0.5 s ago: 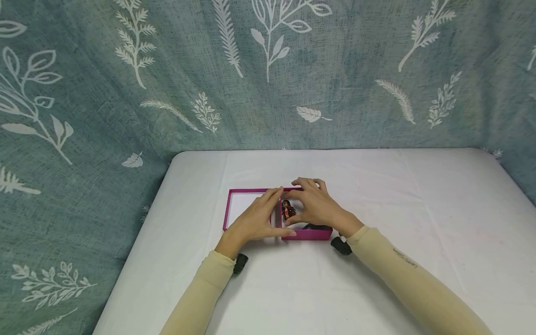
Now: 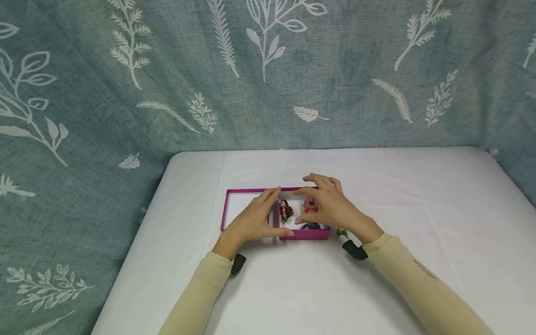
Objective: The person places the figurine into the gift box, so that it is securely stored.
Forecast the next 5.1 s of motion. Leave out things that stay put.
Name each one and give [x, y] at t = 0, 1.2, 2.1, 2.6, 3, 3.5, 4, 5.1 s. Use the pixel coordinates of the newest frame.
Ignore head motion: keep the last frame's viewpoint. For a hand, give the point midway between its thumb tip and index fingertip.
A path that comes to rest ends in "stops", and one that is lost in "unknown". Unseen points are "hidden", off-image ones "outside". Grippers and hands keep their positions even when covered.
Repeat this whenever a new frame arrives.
gray-haired figurine in yellow and green: [342, 232] [342, 232] [345, 223] [345, 223] [343, 221] [344, 221] [346, 219] [337, 209]
right hand: [301, 207] [342, 222] [344, 220] [346, 222] [343, 224] [343, 225] [345, 221] [337, 210]

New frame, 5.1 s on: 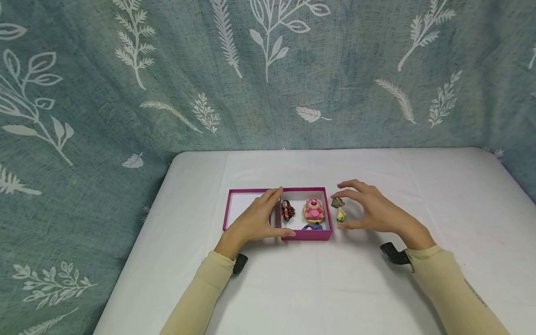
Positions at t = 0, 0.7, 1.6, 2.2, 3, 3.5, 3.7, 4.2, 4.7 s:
gray-haired figurine in yellow and green: [339, 209] [304, 207] [294, 215] [295, 218] [292, 216] [289, 214] stops
right hand: [339, 211] [307, 209] [296, 216] [298, 220] [296, 217] [292, 216] stops

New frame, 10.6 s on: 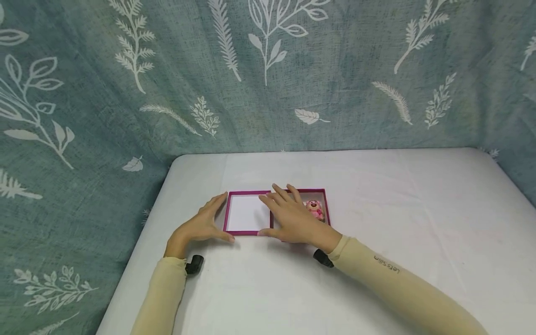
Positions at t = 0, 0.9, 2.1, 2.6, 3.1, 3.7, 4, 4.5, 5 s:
magenta gift box lid: [249, 213] [247, 212] [278, 198] [296, 187] [300, 187] [301, 185] [300, 182] [303, 176] [304, 170]
left hand: [239, 214] [240, 210] [266, 201] [282, 190] [287, 190] stops
right hand: [266, 213] [269, 215] [303, 204] [322, 195] [325, 193] [326, 192] [327, 190] [331, 182] [337, 179]

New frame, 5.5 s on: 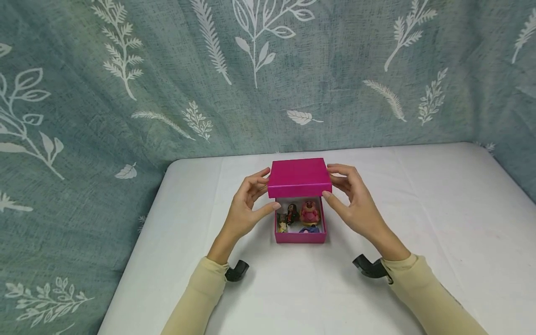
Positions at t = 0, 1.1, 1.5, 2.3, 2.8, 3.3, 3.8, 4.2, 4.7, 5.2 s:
magenta gift box lid: [300, 177] [301, 182] [301, 185] [301, 188] [300, 194] [300, 200] [299, 205] [300, 208] stops
left hand: [279, 192] [285, 191] [286, 192] [288, 196] [288, 200] [290, 205] [289, 209] [290, 213] stops
right hand: [328, 182] [324, 186] [323, 187] [320, 193] [318, 198] [317, 203] [316, 207] [317, 211] stops

